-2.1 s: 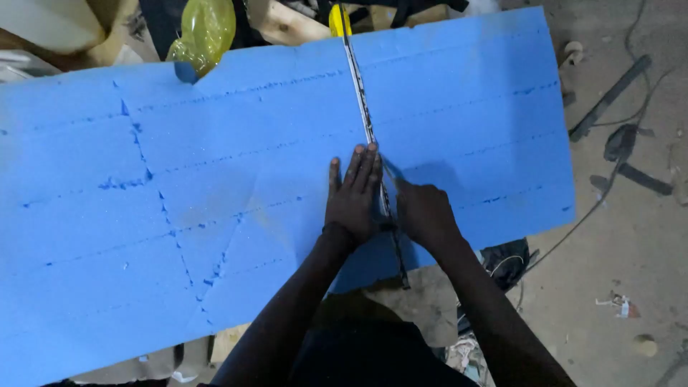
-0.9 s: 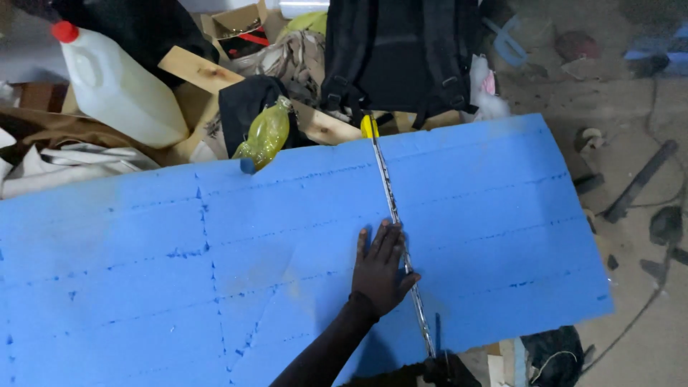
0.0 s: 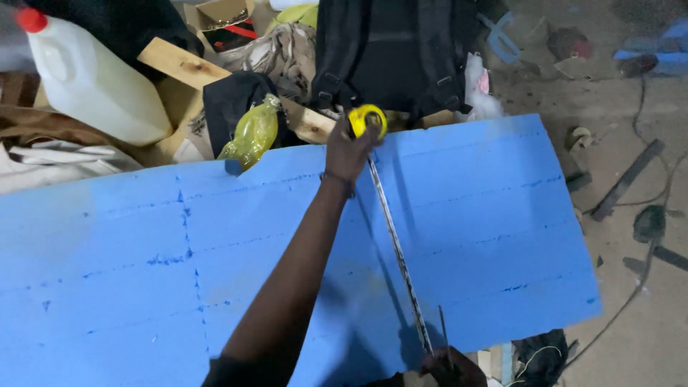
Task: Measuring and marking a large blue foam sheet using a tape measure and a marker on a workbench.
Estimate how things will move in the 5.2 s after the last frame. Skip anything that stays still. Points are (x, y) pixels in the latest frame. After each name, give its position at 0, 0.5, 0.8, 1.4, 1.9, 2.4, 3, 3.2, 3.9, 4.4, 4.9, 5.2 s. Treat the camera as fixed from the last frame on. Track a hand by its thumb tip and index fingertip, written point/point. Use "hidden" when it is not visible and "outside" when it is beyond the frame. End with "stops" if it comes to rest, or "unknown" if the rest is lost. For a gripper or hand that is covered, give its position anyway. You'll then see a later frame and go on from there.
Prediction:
large blue foam sheet: (258, 274) (258, 274) (258, 274) (254, 286) (240, 303) (82, 182) (229, 249) (258, 217) stops
yellow tape measure: (368, 121) (326, 329) (195, 314) (35, 218) outside outside outside outside outside outside outside outside
thin metal marking blade: hidden (375, 290) (348, 159) (311, 139) (379, 167) outside (356, 383) outside outside outside outside outside
left hand: (378, 124)/(364, 114) (340, 314)/(332, 298) (215, 285)/(202, 284) (80, 213)/(71, 167) outside outside outside (244, 375)/(240, 383) outside outside outside outside

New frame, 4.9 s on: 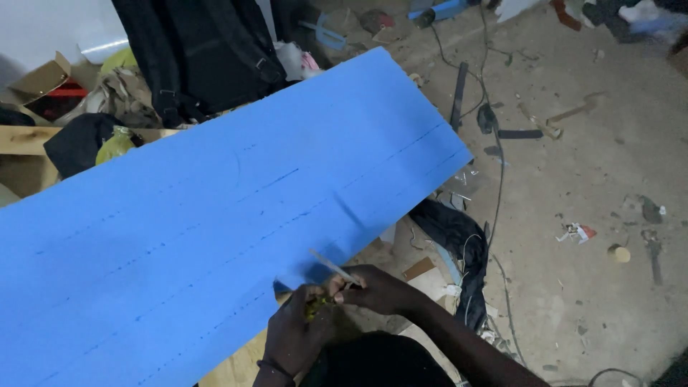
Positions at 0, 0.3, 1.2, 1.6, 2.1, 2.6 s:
yellow tape measure: (316, 307) (328, 292) (210, 333) (193, 326) (170, 322) outside
thin metal marking blade: (335, 269) (340, 250) (477, 152) (421, 179) (424, 235) (322, 291)
left hand: (329, 308)/(318, 291) (336, 298)/(328, 281) (224, 329)/(224, 330) (207, 321)/(208, 325) (182, 318)/(186, 315) outside
right hand: (334, 296)/(338, 301) (337, 286)/(336, 279) (447, 162)/(448, 164) (402, 189)/(399, 192) (405, 249)/(402, 253) (317, 333)/(308, 323)

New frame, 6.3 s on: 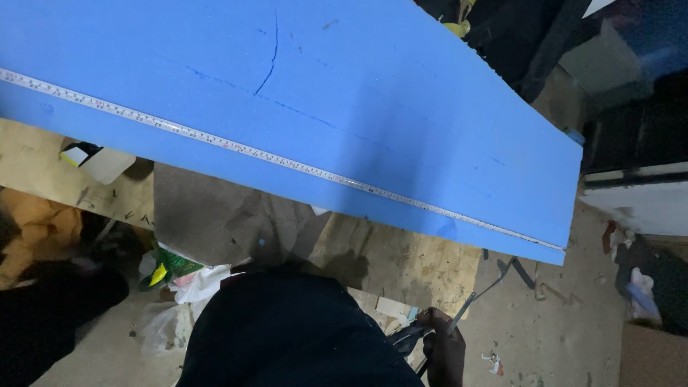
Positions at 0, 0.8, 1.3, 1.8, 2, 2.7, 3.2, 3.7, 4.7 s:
yellow tape measure: hidden hidden outside outside (81, 98) (300, 168) (305, 172) (310, 165) (374, 191)
thin metal marking blade: (460, 314) (461, 316) (381, 229) (329, 179) (330, 175) (356, 199) (425, 235) (413, 206) (407, 212)
right hand: (436, 310)/(422, 314) (436, 312)/(427, 315) (369, 246)/(373, 237) (330, 200)/(332, 181) (332, 201)/(333, 179) (359, 209)/(361, 195) (418, 232)/(433, 221) (403, 223)/(415, 205) (404, 228)/(413, 208)

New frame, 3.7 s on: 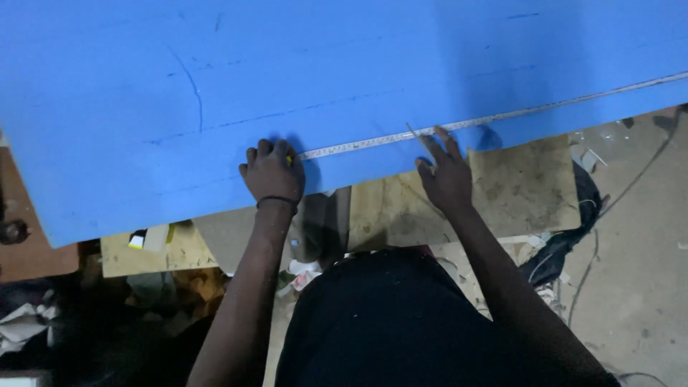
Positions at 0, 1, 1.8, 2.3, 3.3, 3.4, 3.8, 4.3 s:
yellow tape measure: (288, 159) (369, 146) (364, 150) stops
thin metal marking blade: (419, 140) (414, 149) (524, 164) (553, 124) (522, 144) (521, 143) (530, 138) (529, 138)
left hand: (296, 161)/(288, 156) (372, 150)/(366, 143) stops
right hand: (418, 163)/(421, 137) (419, 168)/(419, 141) (530, 173)/(527, 175) (567, 140)/(557, 124) (542, 161)/(528, 150) (543, 160)/(528, 149) (547, 162)/(534, 133) (546, 162)/(528, 133)

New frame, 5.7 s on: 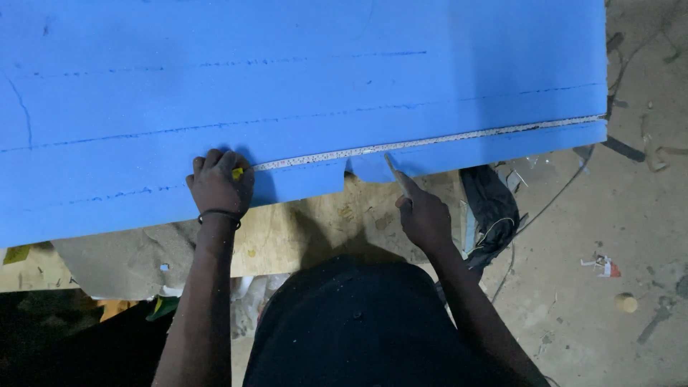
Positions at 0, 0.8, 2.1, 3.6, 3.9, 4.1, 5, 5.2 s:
yellow tape measure: (238, 173) (238, 173) (236, 174) (233, 172) (229, 163) (228, 162) (294, 138) (278, 86)
thin metal marking blade: (397, 175) (396, 172) (470, 163) (473, 161) (471, 157) (472, 182) (499, 187) (494, 179)
left hand: (249, 175)/(242, 169) (247, 171)/(239, 166) (251, 174)/(243, 168) (245, 172)/(242, 167) (241, 162)/(237, 156) (241, 160)/(238, 153) (320, 123)/(315, 128) (305, 69)/(300, 75)
right hand: (408, 202)/(397, 169) (406, 199)/(396, 166) (482, 191)/(476, 168) (484, 186)/(483, 177) (484, 176)/(478, 168) (486, 208)/(476, 191) (505, 210)/(493, 201) (503, 199)/(490, 192)

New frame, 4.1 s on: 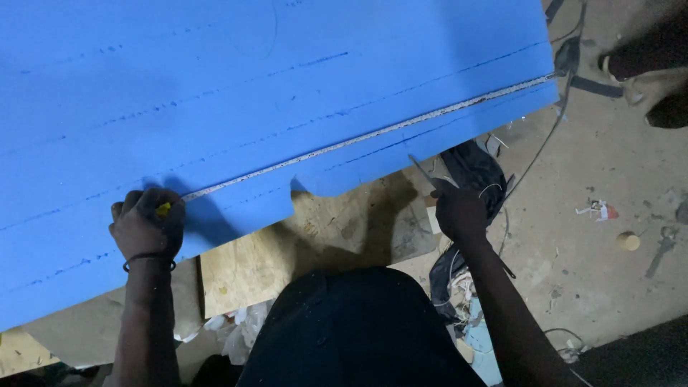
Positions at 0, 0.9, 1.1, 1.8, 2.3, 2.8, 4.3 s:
yellow tape measure: (163, 210) (220, 173) (186, 126) (154, 29) (171, 29) (176, 24) (176, 27)
thin metal marking blade: (424, 172) (450, 173) (443, 166) (445, 153) (412, 55) outside outside
left hand: (178, 204)/(173, 198) (244, 152)/(241, 158) (210, 102)/(209, 108) (175, 15)/(175, 19) (185, 26)/(180, 20) stops
right hand: (442, 196)/(430, 180) (459, 196)/(448, 187) (454, 186)/(444, 179) (454, 171)/(442, 171) (424, 89)/(416, 54) (398, 19)/outside (393, 13)/outside

